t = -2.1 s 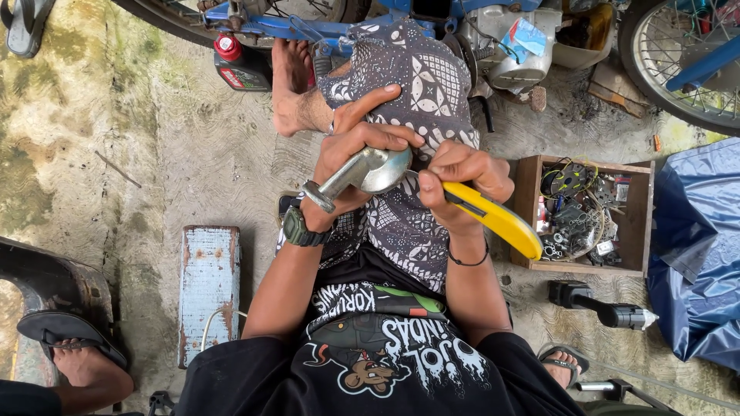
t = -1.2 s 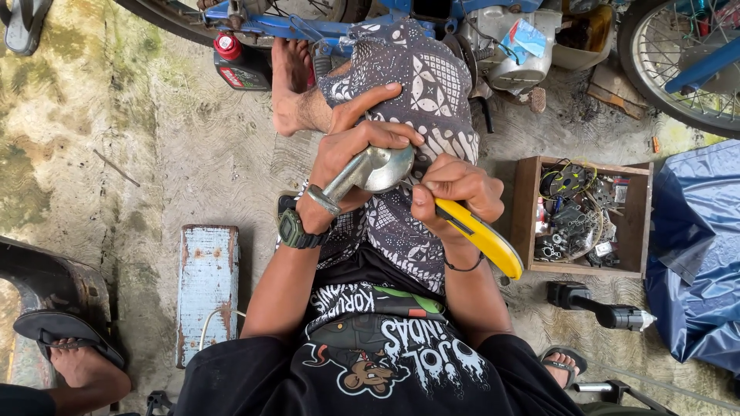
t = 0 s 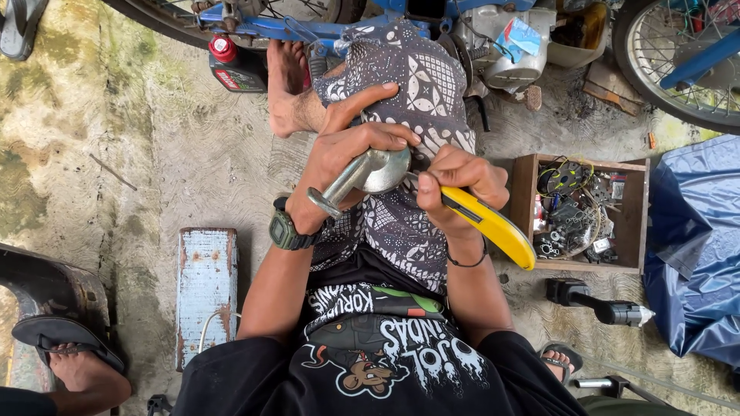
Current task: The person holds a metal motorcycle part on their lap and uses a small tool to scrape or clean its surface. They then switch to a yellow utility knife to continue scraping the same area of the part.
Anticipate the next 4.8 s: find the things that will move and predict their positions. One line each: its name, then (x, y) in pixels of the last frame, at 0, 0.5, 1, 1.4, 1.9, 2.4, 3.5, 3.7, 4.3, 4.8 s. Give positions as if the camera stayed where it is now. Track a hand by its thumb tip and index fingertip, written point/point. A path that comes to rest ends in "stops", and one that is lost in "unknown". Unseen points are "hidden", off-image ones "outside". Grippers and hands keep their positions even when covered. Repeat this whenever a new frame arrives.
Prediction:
silver metal intake pipe with round base: (368, 173) (370, 173) (373, 173) (376, 173) (377, 174) (381, 174) stops
yellow utility knife: (484, 220) (469, 235) (465, 245) (469, 241) (460, 250) (456, 254) (463, 252) (461, 253) (474, 245) (477, 240)
left hand: (394, 154)/(402, 153) (400, 152)/(404, 152) (403, 150)/(401, 146) (399, 148)/(401, 146) (400, 153)/(399, 144) (396, 165)/(401, 146) (396, 177)/(397, 145) stops
right hand: (414, 169)/(429, 181) (420, 180)/(427, 189) (421, 194)/(429, 198) (425, 184)/(437, 194) (417, 194)/(427, 204) (416, 203)/(424, 214) (428, 196)/(434, 206) (425, 198)/(432, 208) (431, 192)/(438, 203) (435, 182)/(442, 193)

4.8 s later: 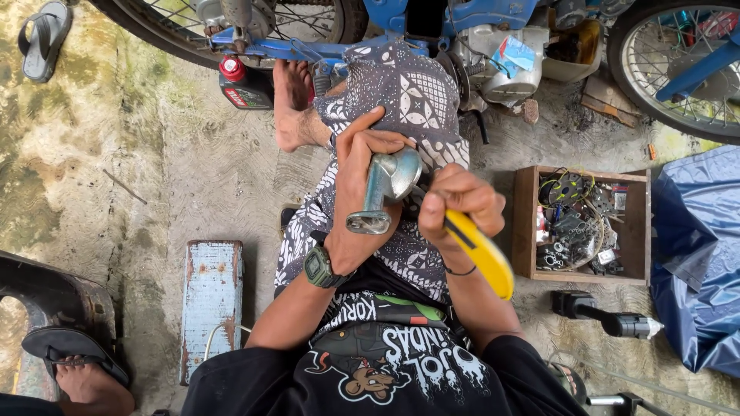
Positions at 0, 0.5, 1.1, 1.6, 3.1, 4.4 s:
silver metal intake pipe with round base: (384, 183) (383, 183) (375, 166) (375, 165) (383, 158) (389, 144)
yellow utility knife: (475, 246) (473, 249) (475, 234) (452, 236) (444, 228) (460, 205)
left hand: (396, 182)/(395, 158) (397, 182)/(395, 156) (394, 138)/(401, 141) (390, 161)/(393, 138) (390, 128)/(391, 119) (401, 123)/(419, 116)
right hand: (433, 190)/(441, 201) (420, 196)/(435, 206) (436, 198)/(449, 186) (407, 191)/(419, 192) (406, 182)/(415, 185) (407, 168)/(410, 155)

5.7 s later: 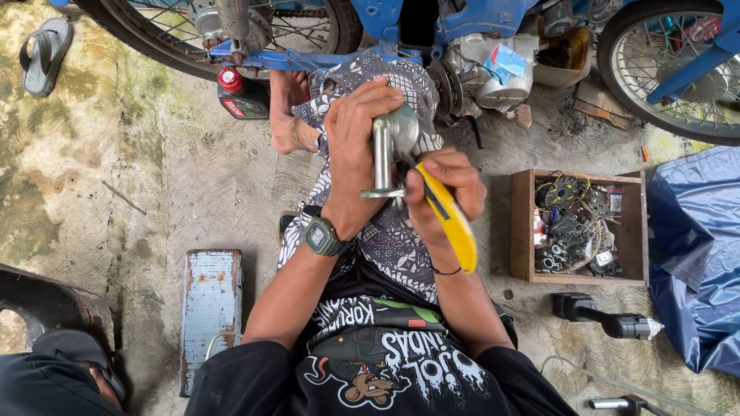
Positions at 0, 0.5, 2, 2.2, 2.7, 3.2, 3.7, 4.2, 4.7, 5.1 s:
yellow utility knife: (446, 214) (442, 217) (440, 227) (441, 226) (439, 228) (439, 228) (443, 222) (454, 215) (453, 218) (452, 221)
left hand: (405, 133)/(397, 106) (418, 145)/(397, 104) (427, 154)/(401, 108) (431, 152)/(404, 107) (429, 152)/(402, 107) (428, 161)/(398, 108) (421, 160)/(398, 108) (417, 152)/(399, 109) (419, 147)/(400, 108) (412, 137)/(399, 110)
right hand: (409, 177)/(429, 173) (410, 169)/(419, 167) (409, 178)/(416, 177) (407, 179)/(417, 177) (406, 180)/(414, 178) (406, 179)/(414, 176) (406, 176)/(414, 173) (417, 166)/(421, 165) (419, 167)/(422, 164) (411, 176)/(418, 174)

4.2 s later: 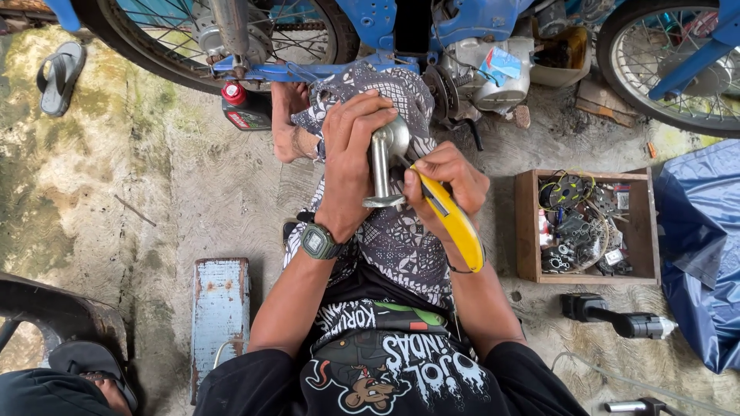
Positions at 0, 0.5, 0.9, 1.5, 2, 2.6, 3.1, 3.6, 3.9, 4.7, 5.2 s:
silver metal intake pipe with round base: (385, 155) (383, 154) (382, 155) (380, 156) (365, 160) (351, 188) (355, 194) (367, 155) (364, 148) (379, 132) (373, 134)
yellow utility knife: (449, 216) (448, 218) (447, 222) (443, 225) (468, 207) (439, 205) (435, 199) (429, 164) (428, 161) (441, 159) (437, 155)
left hand: (412, 155)/(392, 115) (413, 151)/(393, 113) (405, 141)/(391, 115) (398, 136)/(395, 116) (373, 128)/(382, 119) (363, 161)/(371, 152) (352, 184)/(385, 146) (376, 157)/(408, 110) (374, 190)/(362, 83) (378, 149)/(374, 112) (384, 146)/(379, 99)
right hand: (411, 169)/(415, 167) (413, 170)/(416, 167) (406, 179)/(413, 177) (405, 182)/(412, 180) (438, 163)/(442, 156) (399, 231)/(436, 144) (449, 211)/(443, 143) (414, 152)/(426, 120) (406, 145)/(424, 114) (428, 154)/(442, 132) (419, 148)/(420, 134)

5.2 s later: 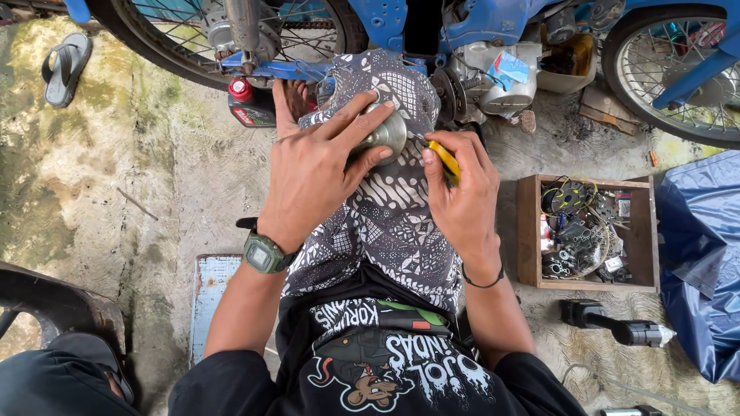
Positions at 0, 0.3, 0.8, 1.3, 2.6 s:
yellow utility knife: (445, 158) (433, 141) (449, 140) (449, 149) (450, 133)
left hand: (393, 148)/(390, 102) (380, 150)/(370, 110) stops
right hand: (427, 151)/(429, 138) (421, 137)/(414, 128) (405, 134)/(402, 131) (405, 146)/(404, 142) (407, 131)/(405, 127)

